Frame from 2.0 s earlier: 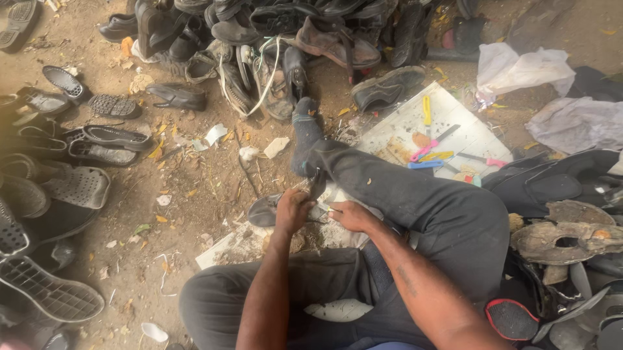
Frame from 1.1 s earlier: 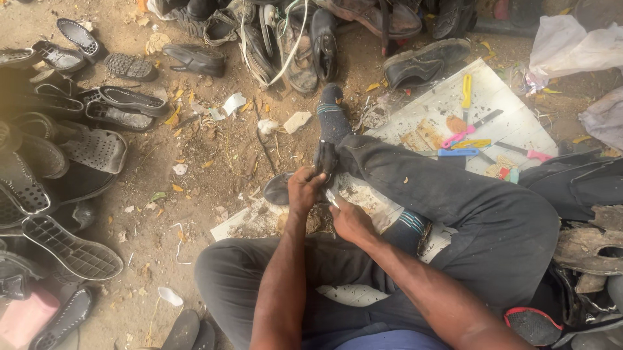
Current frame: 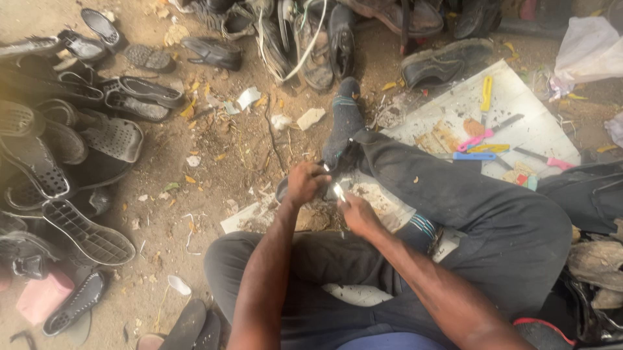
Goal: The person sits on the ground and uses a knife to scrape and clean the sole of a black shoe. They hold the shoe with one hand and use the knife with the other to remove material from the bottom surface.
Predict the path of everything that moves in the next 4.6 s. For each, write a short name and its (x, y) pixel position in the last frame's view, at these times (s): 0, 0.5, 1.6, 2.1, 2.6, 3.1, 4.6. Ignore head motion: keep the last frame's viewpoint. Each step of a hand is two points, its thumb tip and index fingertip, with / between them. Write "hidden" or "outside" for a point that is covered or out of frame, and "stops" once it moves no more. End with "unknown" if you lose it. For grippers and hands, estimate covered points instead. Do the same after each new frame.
knife with yellow handle: (340, 193) (329, 211) (351, 202) (342, 221) (344, 229) (346, 201) (335, 218)
worn black shoe: (307, 181) (313, 176) (322, 190) (322, 192) (329, 192) (321, 200) (327, 202)
left hand: (330, 176)/(327, 178) (320, 176)/(320, 180) (331, 179)/(329, 178) (327, 178)/(325, 177) (315, 171)/(314, 166) (297, 177)/(292, 163) (312, 212)/(308, 218)
right hand: (341, 203)/(341, 206) (330, 224)/(330, 211) (354, 210)/(358, 206) (342, 229)/(345, 223) (343, 242)/(348, 233) (352, 216)/(355, 196) (349, 231)/(345, 216)

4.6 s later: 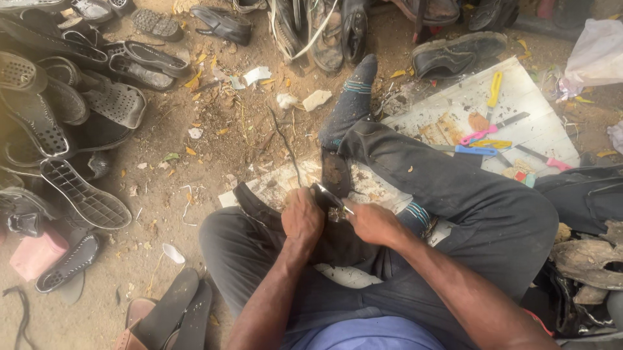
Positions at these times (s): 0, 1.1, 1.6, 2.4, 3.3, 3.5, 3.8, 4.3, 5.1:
knife with yellow handle: (337, 201) (379, 239) (350, 188) (351, 196) (379, 168) (360, 171) (332, 183) (338, 184) (372, 200)
worn black shoe: (331, 185) (336, 177) (331, 171) (350, 179) (316, 177) (102, 101) hidden hidden hidden
black leather shoe upper: (261, 209) (333, 266) (279, 193) (306, 158) hidden hidden hidden hidden hidden
black lace-up shoe: (354, 30) (354, 30) (354, 30) (354, 30) (354, 30) (354, 30) (354, 30) (327, 32) (320, 165)
left hand: (314, 193)/(309, 199) (314, 256)/(313, 254) (328, 163)/(309, 144) (322, 169)/(310, 148) (303, 174)/(310, 178) (148, 131)/(157, 126) (343, 49)/(337, 47) (324, 62)/(313, 64) (317, 181)/(315, 168)
right hand: (349, 216)/(346, 200) (398, 253)/(388, 239) (358, 203)/(354, 186) (365, 215)/(362, 194) (384, 192)/(384, 173) (368, 190)/(369, 174) (341, 197)/(341, 180) (345, 197)/(343, 180) (390, 219)/(385, 196)

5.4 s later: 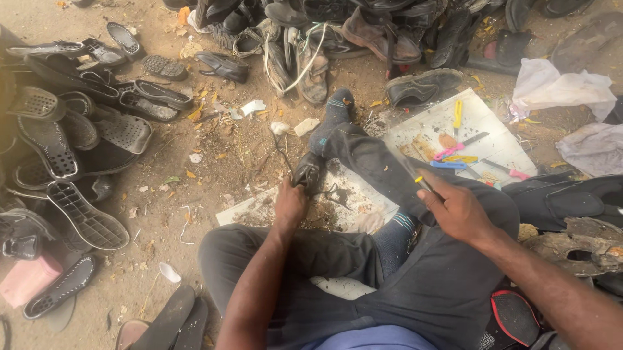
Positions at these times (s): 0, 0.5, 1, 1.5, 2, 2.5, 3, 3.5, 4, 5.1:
knife with yellow handle: (416, 175) (315, 184) (312, 186) (324, 201) (321, 198) (323, 205) (324, 211) (319, 203) (319, 211) (343, 215)
black lace-up shoe: (307, 176) (306, 175) (304, 173) (304, 178) (305, 177) (310, 175) (316, 175) (320, 177) (322, 179) (343, 181)
left hand: (310, 193)/(304, 191) (313, 189)/(305, 189) (309, 187)/(307, 186) (302, 186)/(303, 186) (303, 188)/(303, 186) (310, 188)/(309, 186) (318, 186)/(317, 184) (317, 184)/(317, 182) (312, 189)/(314, 186) (351, 177)/(350, 178)
right hand: (416, 196)/(413, 171) (325, 198)/(324, 182) (326, 201)/(326, 189) (339, 216)/(339, 200) (328, 214)/(329, 202) (327, 218)/(323, 221) (321, 217)/(317, 218) (313, 209)/(311, 212) (312, 215)/(311, 219) (338, 215)/(342, 209)

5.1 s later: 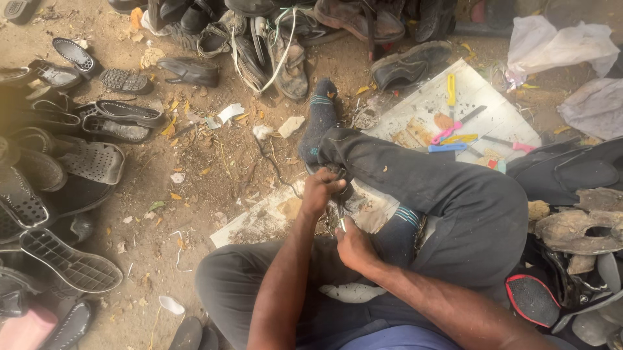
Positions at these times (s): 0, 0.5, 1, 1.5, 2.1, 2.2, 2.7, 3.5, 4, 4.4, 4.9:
knife with yellow handle: (342, 221) (331, 207) (345, 215) (331, 194) (327, 212) (330, 202) (339, 212) (346, 217) (338, 213) (329, 211) (320, 181)
black lace-up shoe: (336, 184) (335, 185) (321, 178) (301, 183) (305, 190) (305, 181) (313, 190) (314, 184) (318, 180) (323, 184) (303, 194)
left hand: (344, 179)/(343, 180) (332, 169)/(334, 167) (334, 187)/(333, 188) (315, 175)/(313, 178) (307, 172)/(308, 179) (309, 166)/(311, 177) (303, 165)/(307, 168) (329, 182)/(304, 181) (329, 177)/(307, 184) (316, 184)/(306, 183) (301, 178)/(284, 162)
right hand: (336, 222)/(340, 214) (325, 214)/(325, 213) (346, 226)/(348, 229) (332, 204)/(333, 199) (331, 224)/(329, 206) (332, 211)/(330, 199) (341, 220)/(339, 211) (347, 224)/(350, 222) (336, 224)/(338, 225) (330, 224)/(335, 218) (330, 196)/(329, 177)

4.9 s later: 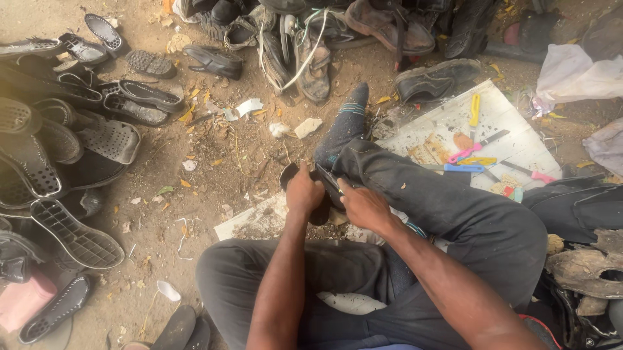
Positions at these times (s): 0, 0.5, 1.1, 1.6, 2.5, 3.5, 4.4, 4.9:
knife with yellow handle: (333, 183) (328, 178) (328, 190) (330, 196) (349, 204) (343, 199) (405, 125) (385, 83)
black lace-up shoe: (313, 193) (314, 195) (316, 198) (318, 197) (330, 186) (337, 186) hidden hidden
dusty dark grey shoe: (437, 81) (437, 81) (437, 81) (437, 81) (437, 81) (437, 81) (437, 81) (367, 92)
left hand: (313, 177)/(299, 159) (314, 174)/(310, 176) (313, 178)/(309, 178) (315, 186)/(314, 185) (319, 170)/(293, 161) (436, 214)/(425, 197) (229, 163)/(220, 158) (273, 156)/(275, 153)
right hand: (342, 199)/(342, 179) (339, 194)/(334, 179) (348, 212)/(340, 197) (342, 207)/(339, 199) (358, 217)/(356, 210) (354, 219)/(358, 205) (384, 127)/(393, 129) (359, 115)/(373, 108)

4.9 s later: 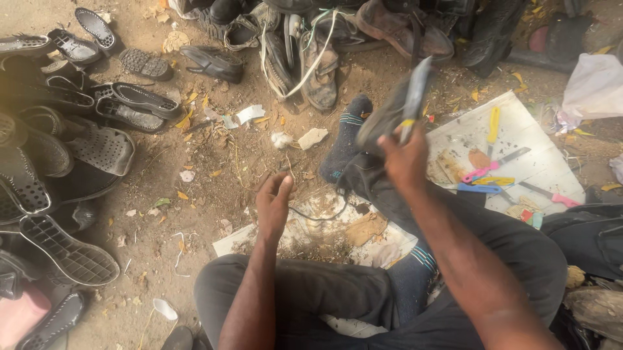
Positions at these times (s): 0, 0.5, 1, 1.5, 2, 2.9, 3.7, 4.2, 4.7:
knife with yellow handle: (413, 105) (363, 203) (369, 230) (332, 221) (328, 218) (334, 229) (322, 223) (331, 257) (338, 271)
dusty dark grey shoe: (391, 115) (303, 202) (322, 214) (319, 207) (320, 203) (322, 204) (322, 203) (330, 209) (341, 219)
left hand: (287, 180)/(288, 174) (294, 203)/(280, 198) (318, 223)/(315, 228) (314, 216)/(314, 219) (314, 217)/(318, 216) (311, 213)/(309, 213) (315, 213)/(312, 212) (329, 221)/(331, 219) (344, 231)/(349, 229)
right hand: (381, 139)/(397, 131) (352, 237)/(358, 230) (375, 258)/(371, 253) (344, 239)/(350, 234) (336, 235)/(342, 231) (344, 248)/(348, 240) (323, 229)/(321, 237) (333, 267)/(334, 261) (340, 274)/(334, 280)

